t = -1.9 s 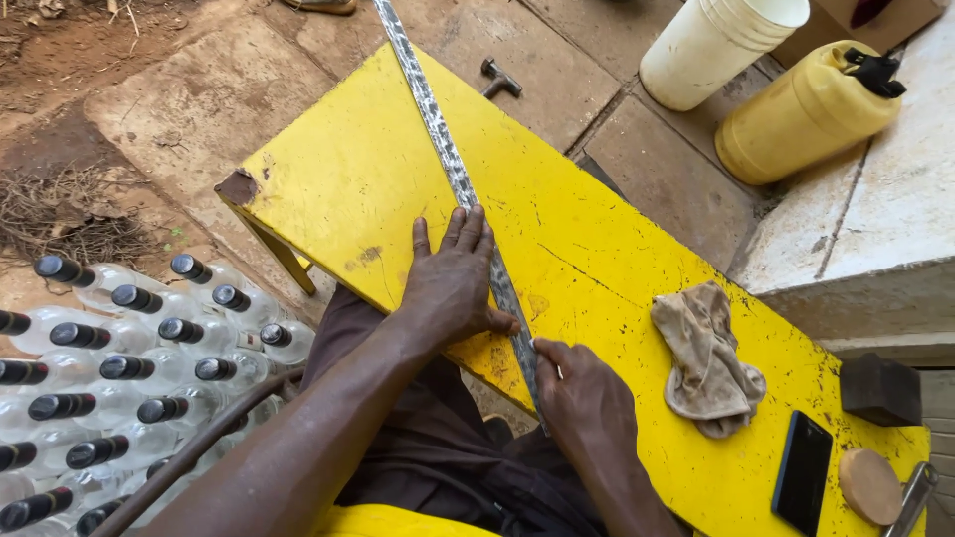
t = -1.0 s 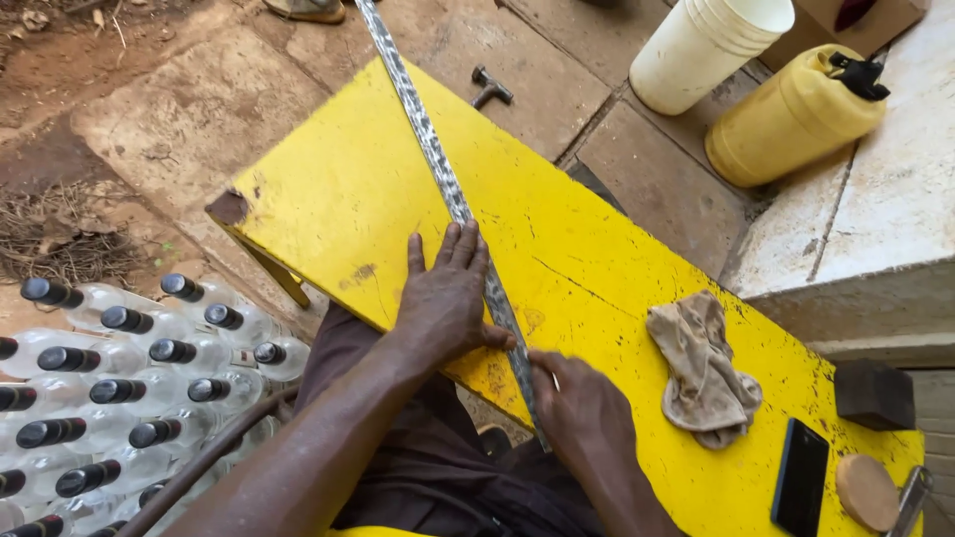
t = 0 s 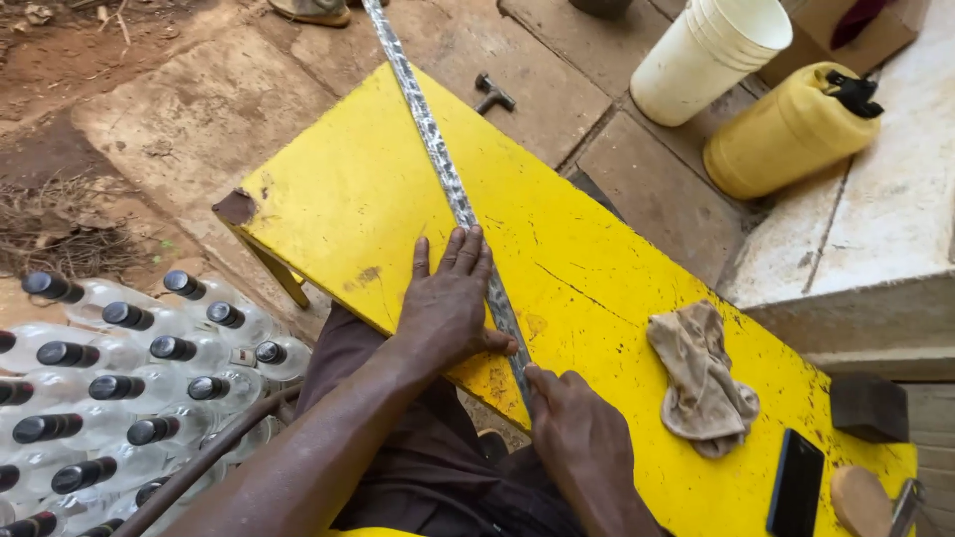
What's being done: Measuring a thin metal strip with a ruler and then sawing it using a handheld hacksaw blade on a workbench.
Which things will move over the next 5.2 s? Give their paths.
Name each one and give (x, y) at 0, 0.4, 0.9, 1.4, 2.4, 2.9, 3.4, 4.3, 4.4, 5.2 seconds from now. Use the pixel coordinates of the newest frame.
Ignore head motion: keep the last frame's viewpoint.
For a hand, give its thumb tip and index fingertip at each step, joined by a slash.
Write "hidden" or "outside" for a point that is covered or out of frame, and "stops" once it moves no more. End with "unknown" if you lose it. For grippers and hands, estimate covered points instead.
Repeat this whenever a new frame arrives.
hacksaw blade: (623, 470) (654, 509) hidden hidden hidden hidden (652, 446) (647, 390) (641, 412) (648, 474)
left hand: (522, 347)/(493, 243) (520, 345)/(496, 243) (519, 345)/(494, 242) (523, 343)/(488, 238) (524, 345)/(491, 241) (523, 348)/(490, 248) (511, 341)/(488, 242) (508, 345)/(488, 237) (505, 343)/(487, 235) (529, 321)/(506, 251)
right hand: (529, 381)/(526, 362) (528, 371)/(520, 357) (526, 355)/(523, 344) (532, 350)/(531, 330) (525, 340)/(522, 328) (525, 320)/(511, 310) (512, 316)/(503, 309) (464, 323)/(490, 287) (466, 323)/(488, 296) (550, 388)/(539, 370)

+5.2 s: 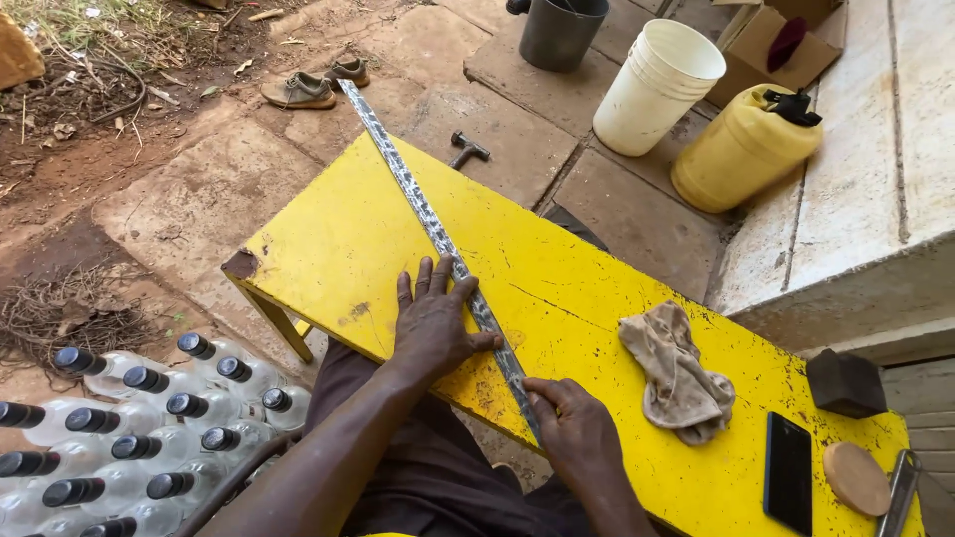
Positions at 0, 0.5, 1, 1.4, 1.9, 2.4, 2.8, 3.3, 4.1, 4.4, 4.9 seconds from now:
hacksaw blade: (630, 467) (642, 506) (638, 508) (635, 510) (637, 500) (639, 490) (634, 467) (629, 450) (665, 435) (554, 330) (609, 406)
left hand: (506, 338)/(480, 278) (509, 339)/(480, 281) (501, 330)/(479, 281) (502, 329)/(481, 280) (503, 328)/(482, 280) (494, 315)/(484, 283) (496, 314)/(485, 282) (497, 318)/(484, 285) (490, 312)/(484, 289) (477, 324)/(500, 294) (459, 307)/(456, 323)
right hand: (532, 397)/(522, 383) (520, 383)/(516, 368) (513, 375)/(511, 364) (517, 382)/(515, 378) (510, 372)/(507, 367) (509, 391)/(510, 374) (515, 364)/(512, 349) (512, 368)/(507, 353) (524, 338)/(506, 325) (555, 343)/(551, 316) (629, 356)/(653, 327)

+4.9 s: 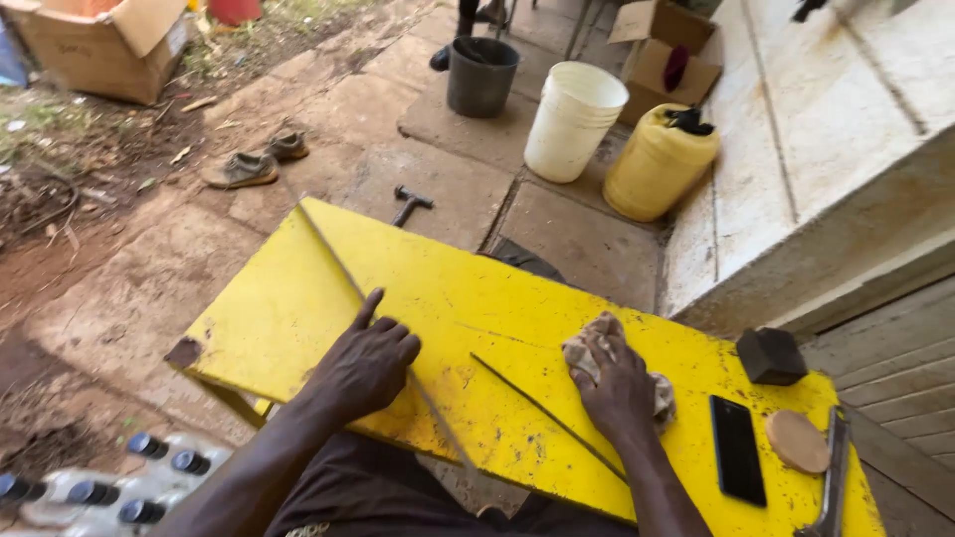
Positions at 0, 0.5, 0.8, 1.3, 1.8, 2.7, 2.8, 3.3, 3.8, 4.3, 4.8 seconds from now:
long shiny metal strip: (373, 316) (366, 330) (370, 336) (437, 342) (452, 298) (164, 174) (166, 127) (120, 312) (90, 290) (203, 329) (347, 272)
hacksaw blade: (548, 416) (548, 416) (548, 416) (563, 433) (580, 451) (253, 180) (204, 140) (177, 302) (166, 262) (268, 317) (394, 284)
dirty beige rag: (615, 370) (643, 393) (699, 421) (651, 437) (635, 443) (508, 382) (300, 374) (657, 373) (156, 391) (707, 296) (432, 372)
left hand: (400, 352)/(399, 368) (408, 393)/(413, 402) (425, 409)/(442, 398) (490, 387)/(499, 386) (512, 381)/(527, 383) (117, 282)/(120, 228) (106, 281)/(105, 233) (117, 417)/(122, 389) (114, 388)/(107, 355) (197, 429)/(202, 398) (286, 357)/(303, 329)
right hand: (572, 369)/(590, 337) (649, 364)/(645, 377) (734, 390)/(724, 397) (673, 417)/(675, 414) (650, 433)/(646, 425) (473, 384)/(479, 353) (313, 387)/(307, 354) (664, 358)/(679, 382) (172, 338)/(155, 340) (670, 292)/(679, 285) (380, 405)/(396, 376)

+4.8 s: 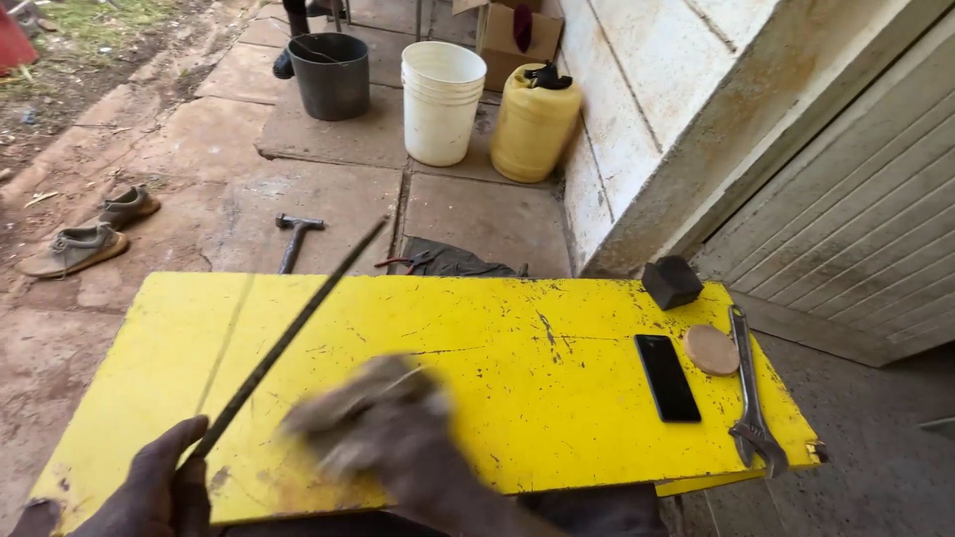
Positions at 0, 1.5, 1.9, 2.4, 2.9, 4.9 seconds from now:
long shiny metal strip: (227, 340) (323, 390) (373, 365) (355, 375) (365, 366) (260, 419)
hacksaw blade: (291, 333) (488, 472) (492, 461) (501, 469) (445, 416) (487, 448)
dirty beige rag: (363, 415) (566, 391) stops
left hand: (181, 465)/(193, 424) (429, 426)/(409, 416) (439, 418)/(427, 390) (424, 421)/(426, 390) (399, 396)/(404, 401) (416, 531)/(422, 508)
right hand: (313, 475)/(323, 435) (661, 380)/(672, 373) (640, 364)/(676, 353) (652, 362)/(685, 350) (459, 442)/(453, 427) outside

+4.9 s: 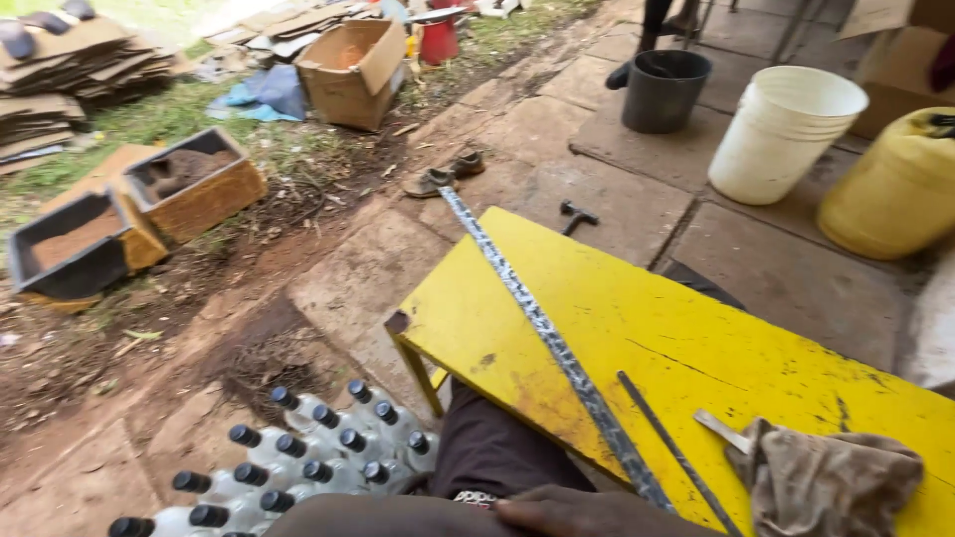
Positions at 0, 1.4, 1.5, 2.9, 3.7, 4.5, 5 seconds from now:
long shiny metal strip: (548, 334) (566, 350) (562, 346) (553, 346) (542, 333) (538, 334) (534, 324)
hacksaw blade: (676, 452) (676, 452) (676, 452) (632, 470) (615, 436) hidden hidden
dirty beige rag: (824, 480) (833, 483) (842, 481) (843, 492) stops
left hand: (574, 521)/(587, 506) (598, 444)/(612, 426) (592, 448)/(606, 432) (575, 487)/(593, 404) (566, 319)/(523, 286) stops
right hand: (548, 534)/(493, 501) (812, 463)/(813, 458) (789, 454)/(787, 441) (655, 487)/(647, 444) (639, 487)/(622, 443) (642, 495)/(623, 450) (626, 471)/(613, 434)

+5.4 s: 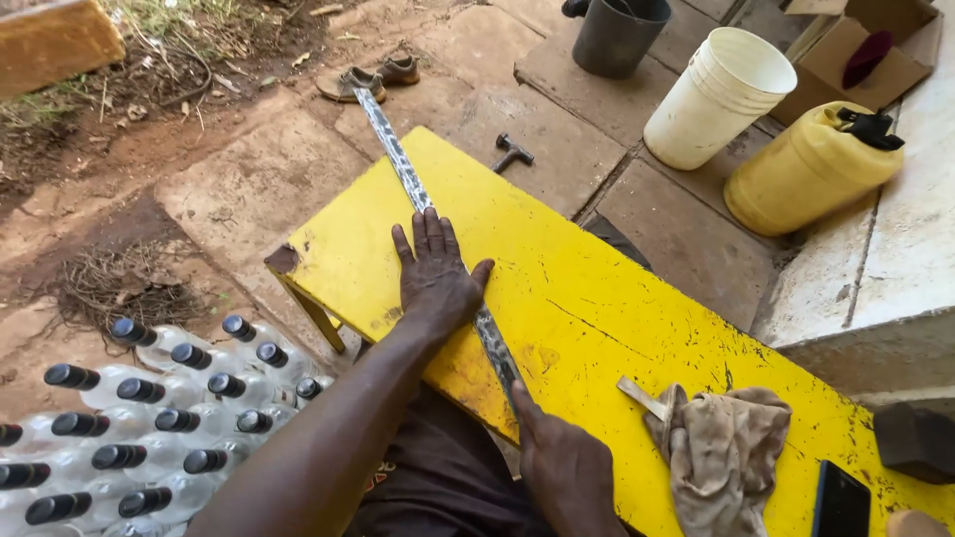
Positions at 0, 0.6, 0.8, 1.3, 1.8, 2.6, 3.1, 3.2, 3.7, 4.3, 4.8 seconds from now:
long shiny metal strip: (460, 276) (461, 266) (459, 262) stops
right hand: (525, 426)/(518, 385) (526, 423)/(517, 387) (513, 405)/(507, 363) (507, 385)/(498, 354) (507, 381)/(499, 351) (512, 400)/(511, 365) (510, 381)/(507, 350) (520, 403)/(516, 368) (504, 370)/(506, 346) (514, 387)/(511, 355) (517, 400)/(516, 365)

